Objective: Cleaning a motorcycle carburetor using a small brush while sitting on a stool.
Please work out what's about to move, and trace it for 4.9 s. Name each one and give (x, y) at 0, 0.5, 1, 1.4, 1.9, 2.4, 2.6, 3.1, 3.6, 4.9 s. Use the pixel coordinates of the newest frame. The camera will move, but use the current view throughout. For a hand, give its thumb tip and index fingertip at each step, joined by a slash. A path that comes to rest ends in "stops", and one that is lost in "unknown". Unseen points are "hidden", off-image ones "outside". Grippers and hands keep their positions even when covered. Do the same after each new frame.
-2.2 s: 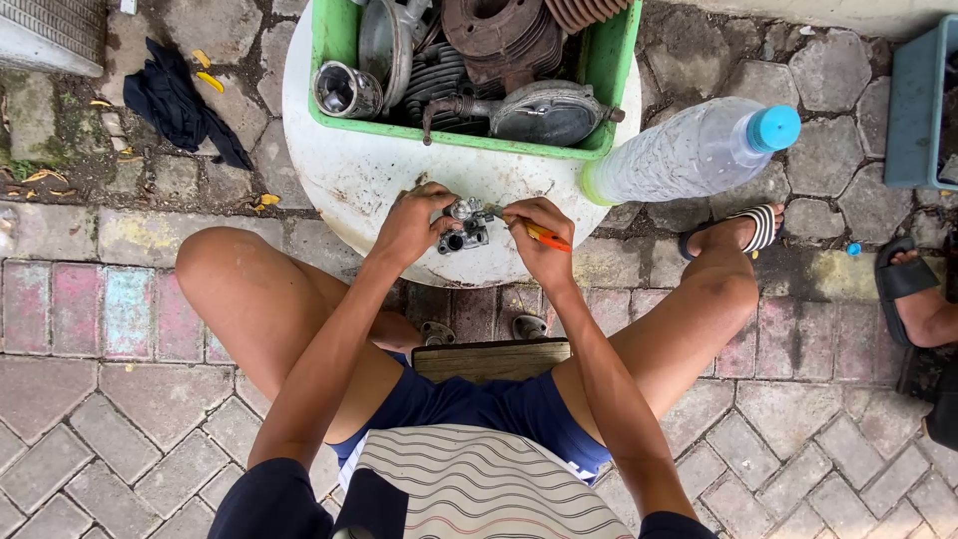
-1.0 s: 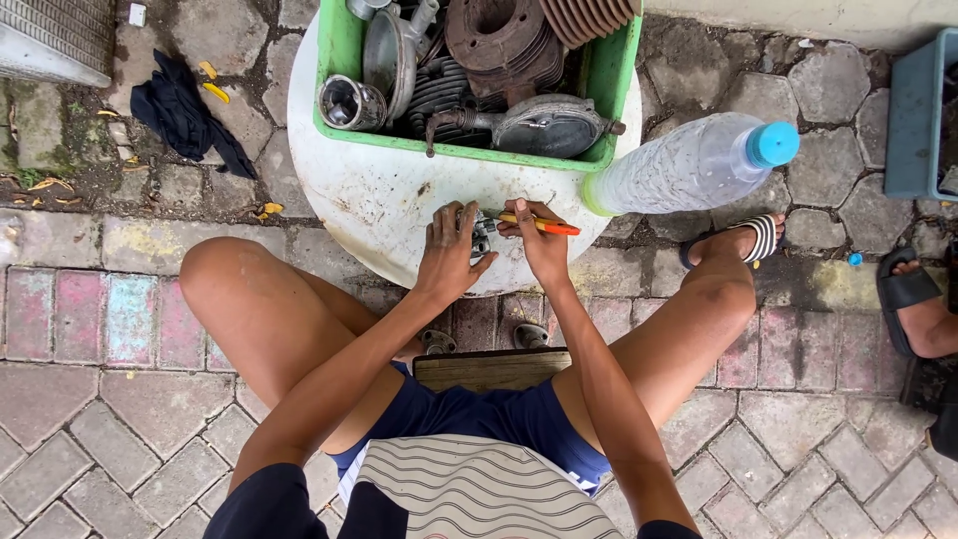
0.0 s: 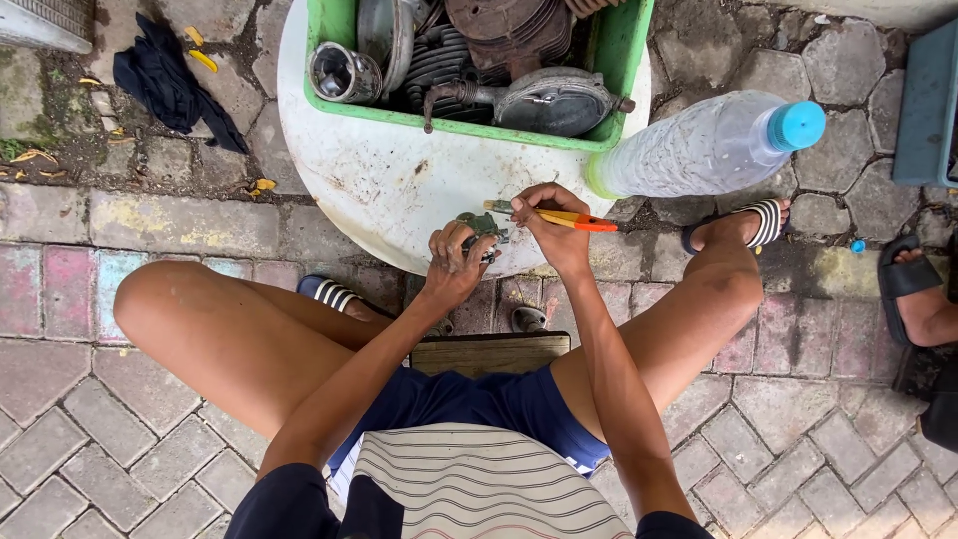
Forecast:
small gray metal carburetor: (479, 235) (482, 240) (478, 240) (478, 236) (480, 224) (469, 214) (466, 216) (456, 217) stops
small brush with orange-yellow handle: (551, 216) (537, 225) (528, 221) (548, 218) (554, 204) (512, 221) (516, 220) (506, 237) (500, 242) (486, 237)
left hand: (484, 251)/(491, 235) (489, 251)/(491, 249) (483, 249)/(491, 249) (479, 248)/(487, 239) (488, 241)/(484, 209) (489, 236)/(469, 191) (479, 241)/(469, 187) (469, 246)/(453, 185) (464, 242)/(455, 183) (459, 246)/(452, 185)
right hand: (512, 200)/(527, 207) (499, 212)/(519, 220) (492, 210)/(510, 216) (515, 208)/(535, 216) (527, 191)/(542, 200) (482, 208)/(497, 216) (477, 209)/(498, 218) (472, 214)/(490, 231) (462, 222)/(480, 238) (460, 220)/(478, 238)

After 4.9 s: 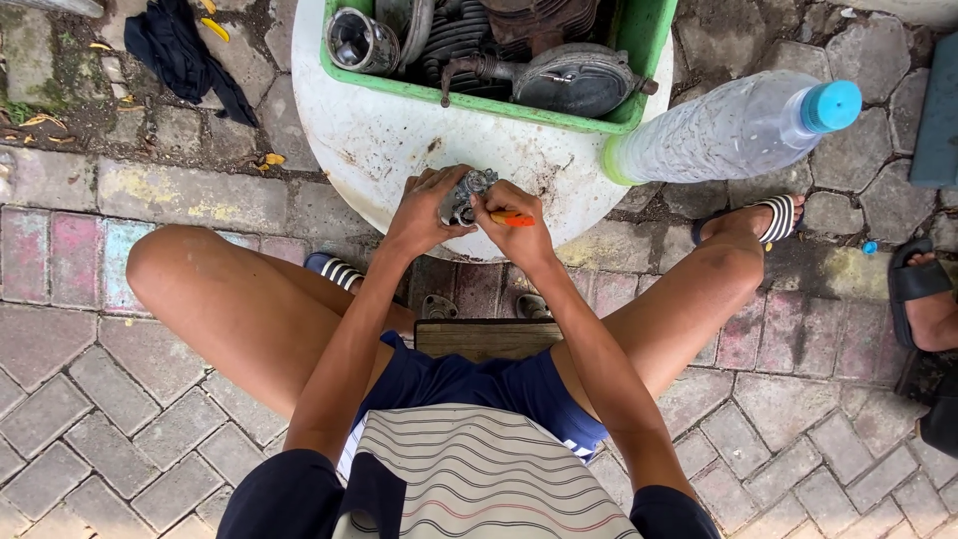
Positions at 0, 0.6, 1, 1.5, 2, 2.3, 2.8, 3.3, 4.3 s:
small gray metal carburetor: (469, 198) (474, 195) (480, 205) (486, 190) (485, 178) (482, 176) (487, 171) (486, 168) (473, 161)
small brush with orange-yellow handle: (501, 217) (496, 237) (554, 211) (554, 227) (527, 251) (527, 234) (528, 217) (528, 215) (522, 177)
left hand: (471, 228)/(467, 165) (472, 221)/(468, 165) (494, 230)/(485, 172) (485, 181)/(484, 143) (472, 152)/(481, 129) (472, 145)/(485, 125) (477, 133)/(488, 131) (451, 131)/(479, 149) (431, 113)/(468, 141)
right hand: (476, 198)/(494, 217) (457, 222)/(481, 232) (530, 191)/(529, 200) (547, 208)/(530, 206) (510, 228)/(494, 226) (515, 206)/(495, 201) (506, 196)/(494, 202) (503, 203)/(498, 212) (500, 147)/(489, 171)

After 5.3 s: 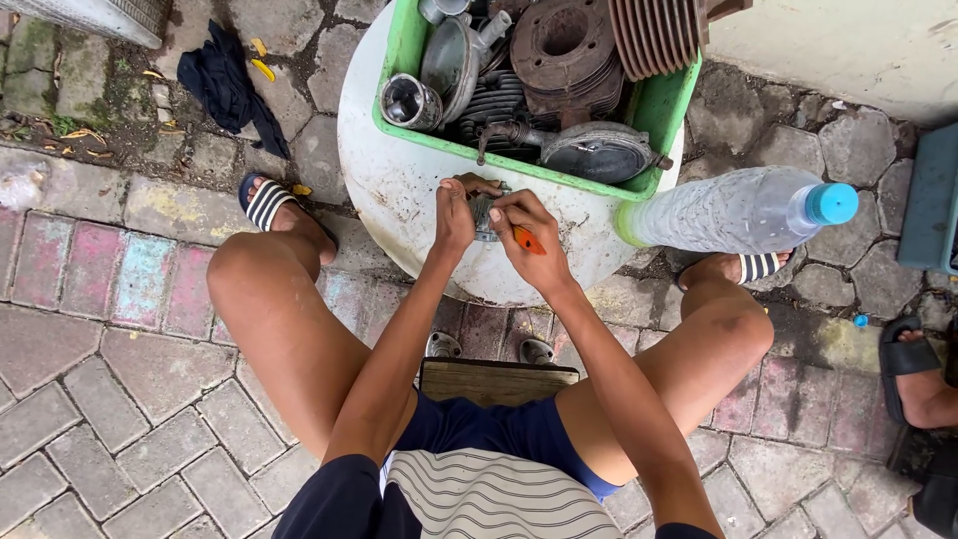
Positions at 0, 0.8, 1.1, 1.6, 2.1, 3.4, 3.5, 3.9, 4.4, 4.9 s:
small brush with orange-yellow handle: (518, 232) (542, 231) (543, 231) (550, 227) (541, 238) (557, 234) (557, 234) (549, 228) (546, 237) (543, 234)
left hand: (447, 174)/(501, 186) (443, 163)/(488, 186) (445, 168)/(488, 180) (466, 178)/(492, 186) (466, 179)/(492, 179) (465, 187)/(490, 182) stops
right hand: (498, 204)/(494, 229) (525, 209)/(514, 236) (530, 204)/(518, 224) (532, 202)/(523, 219) (524, 207)/(514, 230) (546, 210)/(535, 227) (541, 207)/(531, 221) (527, 206)/(526, 215) (524, 211)/(515, 220) (521, 213)/(511, 226)

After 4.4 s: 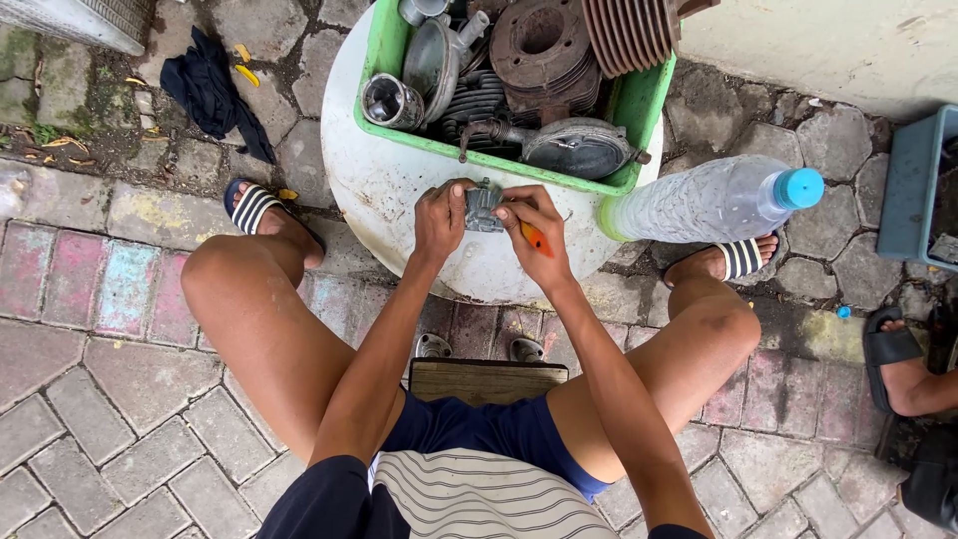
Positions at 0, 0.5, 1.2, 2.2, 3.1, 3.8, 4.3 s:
small brush with orange-yellow handle: (525, 229) (523, 226) (519, 223) (523, 219) (522, 224) (531, 241) (545, 240)
left hand: (455, 187)/(475, 184) (452, 184)/(475, 185) (456, 191)/(477, 186) (446, 185)/(473, 176) (441, 183)/(468, 175) (443, 179)/(468, 176) (476, 198)/(477, 186)
right hand: (504, 204)/(495, 213) (500, 206)/(491, 220) (497, 200)/(497, 211) (501, 197)/(489, 213) (501, 201)/(488, 191) (510, 222)/(493, 210) (527, 219)/(513, 203)

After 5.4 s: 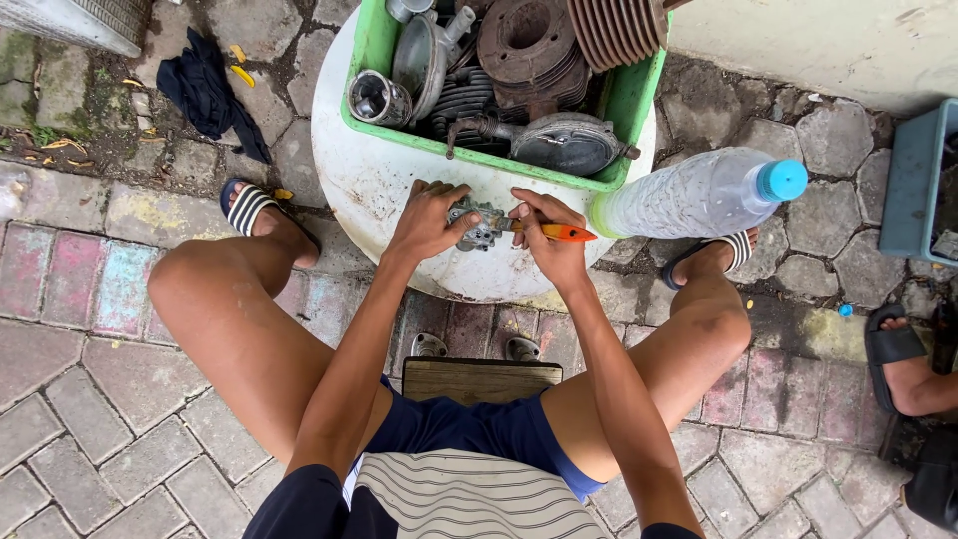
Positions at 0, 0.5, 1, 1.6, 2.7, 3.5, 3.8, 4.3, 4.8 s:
small gray metal carburetor: (474, 225) (486, 216) (497, 217) stops
small brush with orange-yellow handle: (540, 229) (538, 226) (548, 218) (548, 225) (519, 243) (524, 256) (523, 255) (474, 288) (468, 288)
left hand: (483, 220)/(471, 194) (492, 193)/(485, 204) (510, 179)/(497, 193) (505, 177)/(493, 188) (482, 180)/(486, 194) (489, 182)/(490, 195) (487, 180)/(490, 194) (484, 187)/(485, 193) (479, 193)/(478, 192)
right hand: (524, 208)/(514, 194) (513, 205)/(504, 207) (533, 195)/(521, 206) (529, 200)/(515, 214) (500, 224)/(494, 231) (501, 237)/(494, 240) (494, 236)/(489, 242) (459, 266)/(460, 264) (454, 263)/(456, 261)

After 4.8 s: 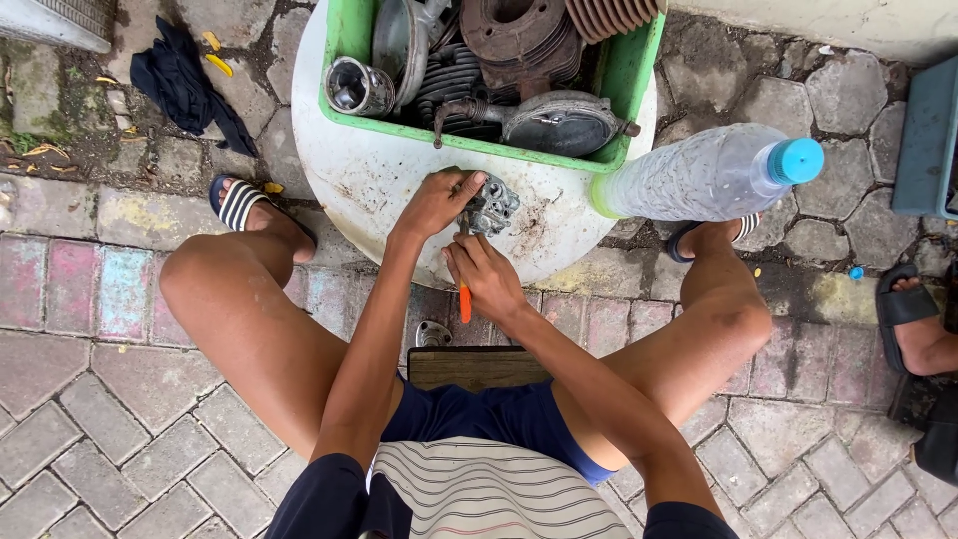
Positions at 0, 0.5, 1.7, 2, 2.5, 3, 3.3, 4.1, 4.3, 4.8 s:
small gray metal carburetor: (489, 205) (489, 203) (488, 202) (489, 201) (486, 192) (489, 192) (488, 192) (508, 222) (496, 225) (478, 223)
small brush with orange-yellow handle: (464, 280) (472, 280) (480, 281) (507, 281) (548, 255) (576, 227) (578, 223) (570, 216) (561, 220) (539, 234)
left hand: (471, 177)/(470, 175) (484, 181)/(478, 175) (491, 185)/(477, 176) (488, 183)/(475, 173) (504, 208)/(460, 187) (519, 201)/(462, 190) (514, 200)/(467, 189) (497, 237)/(508, 198) (487, 240)/(501, 201) (454, 244)/(477, 198)
right hand: (448, 255)/(449, 253) (458, 260)/(461, 261) (466, 263)/(472, 268) (492, 259)/(492, 262) (540, 233)/(522, 245) (578, 200)/(548, 215) (581, 192)/(549, 209) (561, 189)/(545, 207) (537, 204)/(533, 210) (524, 225)/(511, 217)

